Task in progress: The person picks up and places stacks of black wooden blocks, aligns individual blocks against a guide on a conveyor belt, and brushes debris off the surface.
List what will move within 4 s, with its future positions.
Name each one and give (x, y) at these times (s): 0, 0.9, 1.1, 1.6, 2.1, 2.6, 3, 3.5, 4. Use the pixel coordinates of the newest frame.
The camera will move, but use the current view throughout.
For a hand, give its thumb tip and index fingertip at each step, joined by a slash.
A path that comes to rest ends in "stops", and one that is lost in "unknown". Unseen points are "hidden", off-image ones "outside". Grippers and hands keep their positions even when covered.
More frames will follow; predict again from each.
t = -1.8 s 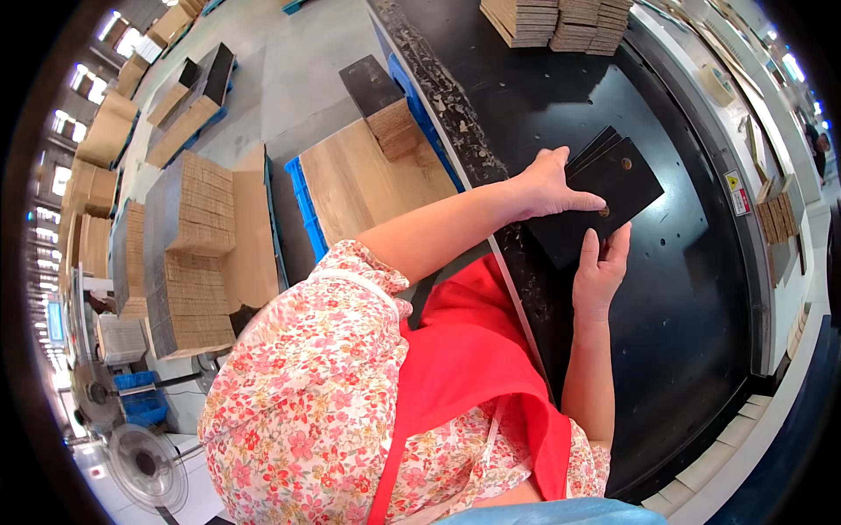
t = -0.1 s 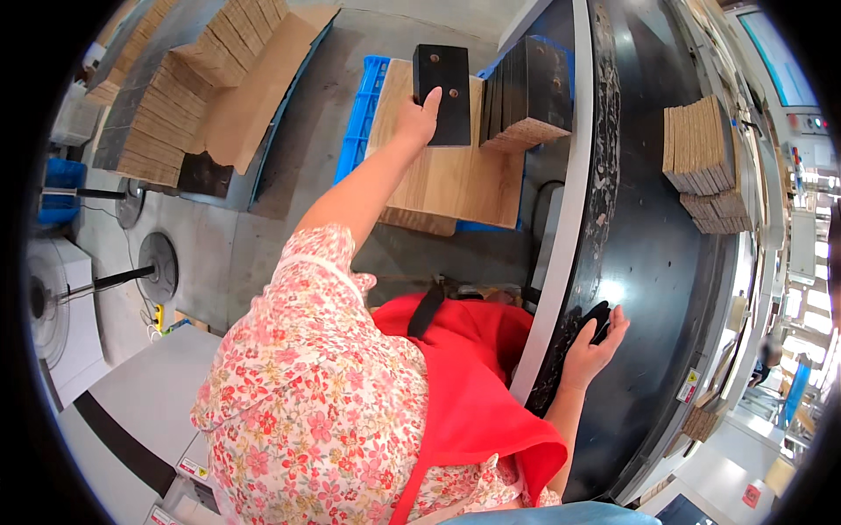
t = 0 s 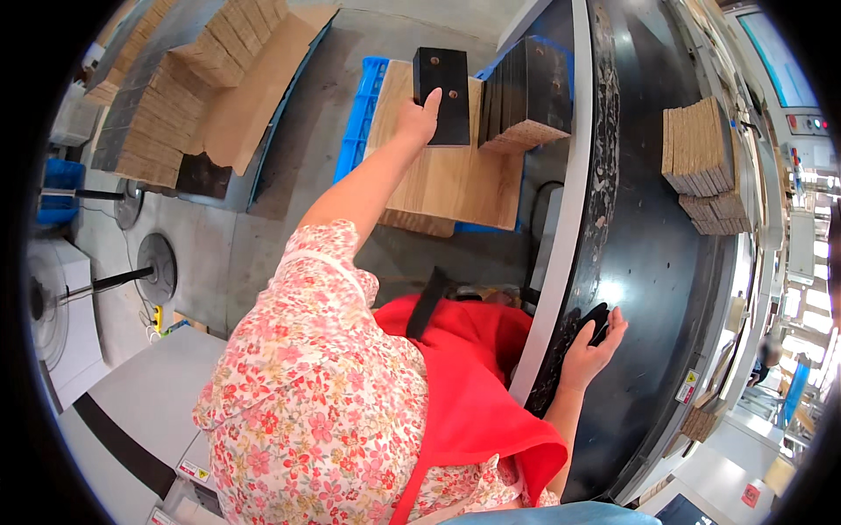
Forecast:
stack of black drilled boards: (442, 96) (463, 103) (461, 103) (460, 104) (469, 102) stops
left hand: (438, 90)/(428, 103) (461, 96)/(439, 105) (456, 96)/(430, 105) (454, 96)/(432, 104) (460, 123)/(438, 104) (436, 137)/(440, 107) (431, 143)/(424, 120) (495, 221)/(495, 221) (584, 360)/(592, 357)

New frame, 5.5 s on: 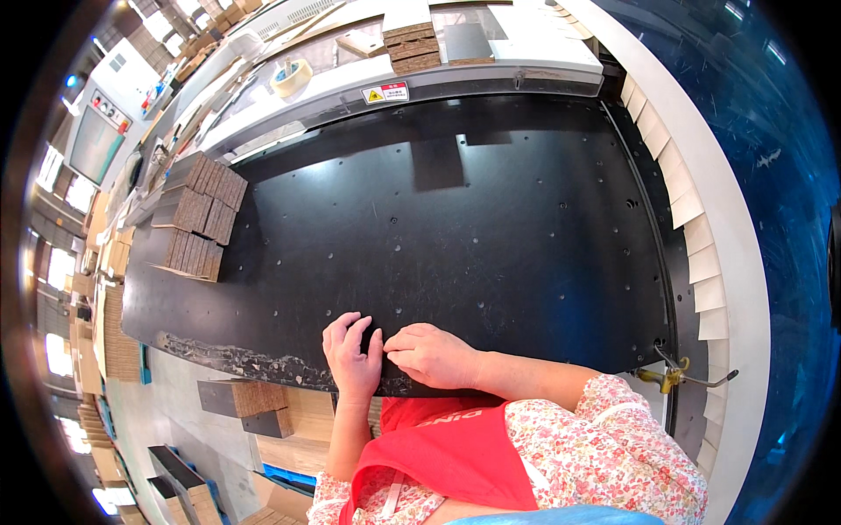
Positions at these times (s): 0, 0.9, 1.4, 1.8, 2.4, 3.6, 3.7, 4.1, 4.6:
black board with two holes: hidden hidden hidden hidden (586, 106) (478, 146) (478, 148) (515, 126) (588, 86)
right hand: (402, 366)/(395, 360) (405, 364)/(397, 357) (404, 363)/(396, 356) (403, 362)/(393, 354) (405, 360)/(398, 353) (502, 163)/(508, 120) (502, 167)/(505, 117) (550, 133)/(553, 121) (584, 127)/(589, 119)

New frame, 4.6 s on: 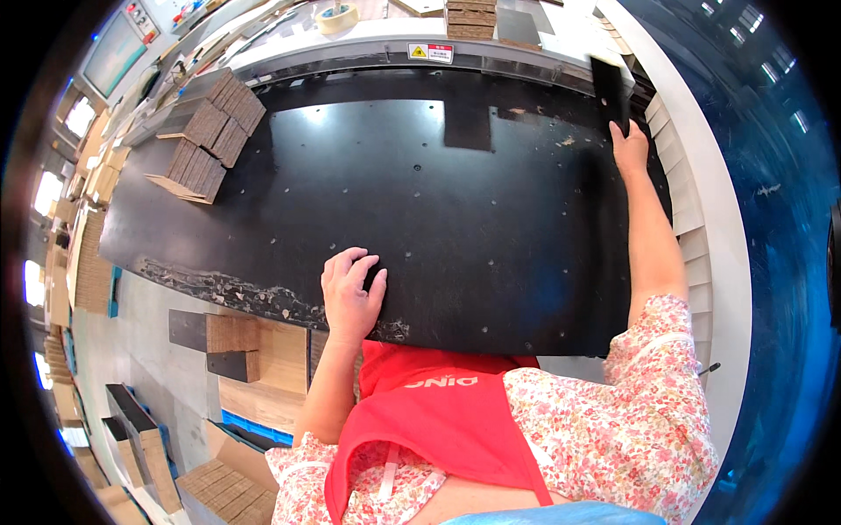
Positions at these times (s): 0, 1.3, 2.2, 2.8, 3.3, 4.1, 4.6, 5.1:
black board with two holes: (608, 92) (570, 130) (197, 404) (220, 372) stops
stack of plain black boards: (187, 172) (187, 172) (187, 172) (187, 172) (187, 172) (178, 175) (163, 200) (155, 201)
left hand: (374, 277)/(367, 264) (379, 276)/(372, 262) (220, 403)/(215, 398) (229, 381)/(233, 380) (205, 382)/(207, 396) (218, 203)/(185, 201) (200, 226)/(169, 238) (196, 216)/(163, 253)
right hand: (595, 127)/(601, 122) (605, 141)/(603, 138) (386, 199)/(372, 185) (387, 222)/(379, 205) (381, 230)/(376, 218) (385, 239)/(379, 230) (386, 242)/(379, 232) (376, 244)/(370, 234)

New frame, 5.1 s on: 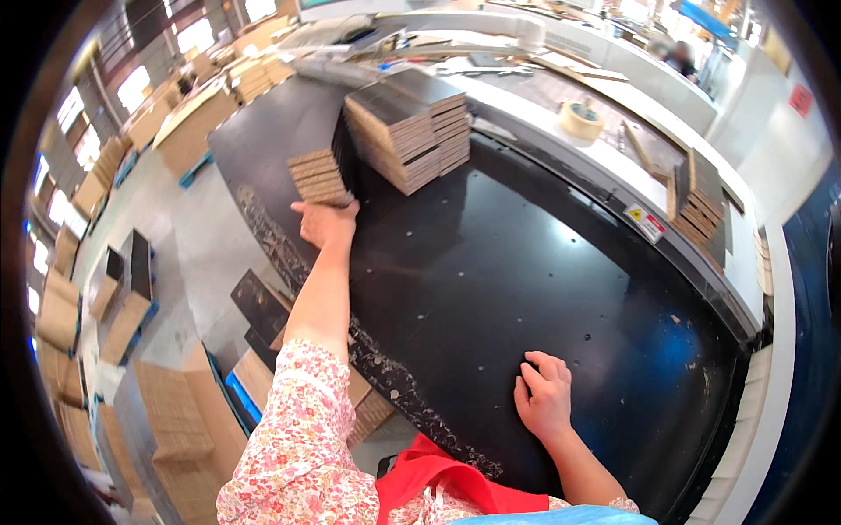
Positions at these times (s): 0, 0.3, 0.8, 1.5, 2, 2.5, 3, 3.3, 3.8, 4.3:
stack of plain black boards: (322, 157) (334, 177) (398, 249) (613, 444) (630, 465) stops
plain black board: hidden hidden hidden hidden (774, 418) (711, 393) (688, 399) (693, 384) (720, 349) (733, 338)
left hand: (353, 204)/(294, 208) (362, 229)/(296, 225) (408, 329)/(353, 289) (530, 455)/(570, 391) (543, 424)/(570, 372) (532, 313)/(527, 289) (529, 313)/(525, 290) stops
right hand: (521, 379)/(523, 369) (520, 376)/(522, 366) (541, 375)/(550, 354) (629, 481)/(663, 441) (770, 428)/(768, 403) (729, 389)/(721, 380) (699, 378)/(703, 381) (676, 401)/(677, 401) (706, 360)/(708, 362) (728, 348)/(731, 351)

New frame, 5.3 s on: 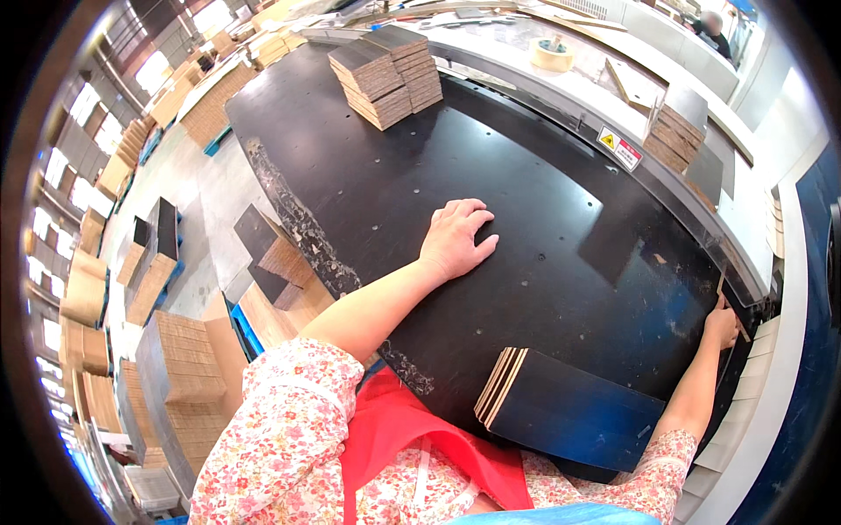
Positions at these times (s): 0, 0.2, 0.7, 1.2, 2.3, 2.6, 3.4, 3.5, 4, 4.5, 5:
left hand: (491, 239)/(488, 218) (492, 240)/(488, 219) (498, 236)/(493, 217) (495, 237)/(491, 218) (491, 235)/(483, 208) (493, 234)/(485, 208) (499, 236)/(493, 212) (502, 237)/(494, 214) (490, 229)/(482, 205) (489, 228)/(481, 206) (557, 336)/(578, 291)
right hand: (721, 294)/(726, 313) (721, 291)/(727, 310) (704, 317)/(711, 323) (679, 356)/(688, 351) (674, 355)/(684, 350) (678, 357)/(686, 349) (683, 362)/(689, 354) (683, 367)/(690, 359) (683, 353)/(691, 345) (674, 357)/(684, 348) (668, 355)/(680, 350)

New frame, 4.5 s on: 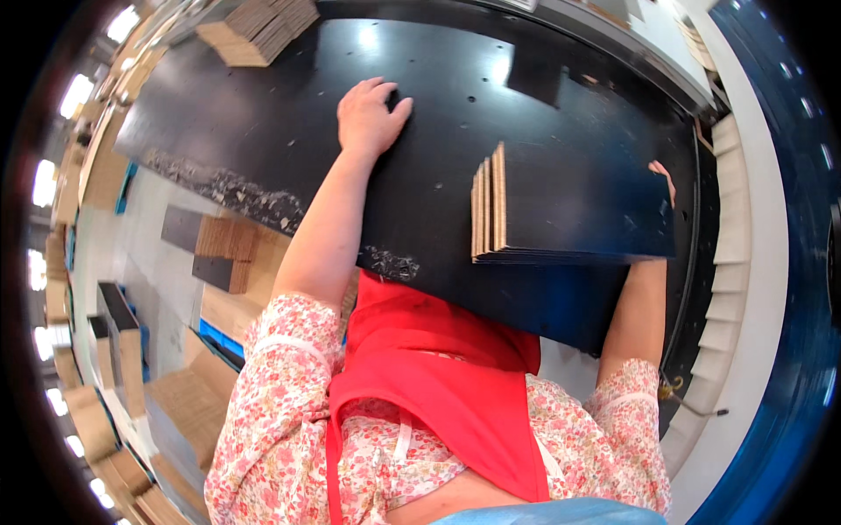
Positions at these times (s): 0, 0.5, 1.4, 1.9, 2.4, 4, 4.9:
stack of plain black boards: (576, 203) (576, 203) (576, 203) (576, 203) (570, 214) (570, 206) (559, 198)
left hand: (404, 101)/(388, 87) (521, 132)/(521, 88) (585, 125)/(566, 110) (552, 84)/(554, 122) (477, 135)/(503, 187) (453, 212)/(470, 177) (487, 233)/(464, 117)
right hand: (643, 171)/(648, 162) (635, 170)/(645, 163) (635, 164)/(643, 156) (662, 178)/(663, 173) (606, 274)/(591, 260) (634, 220)/(630, 198) (577, 255)/(615, 203)

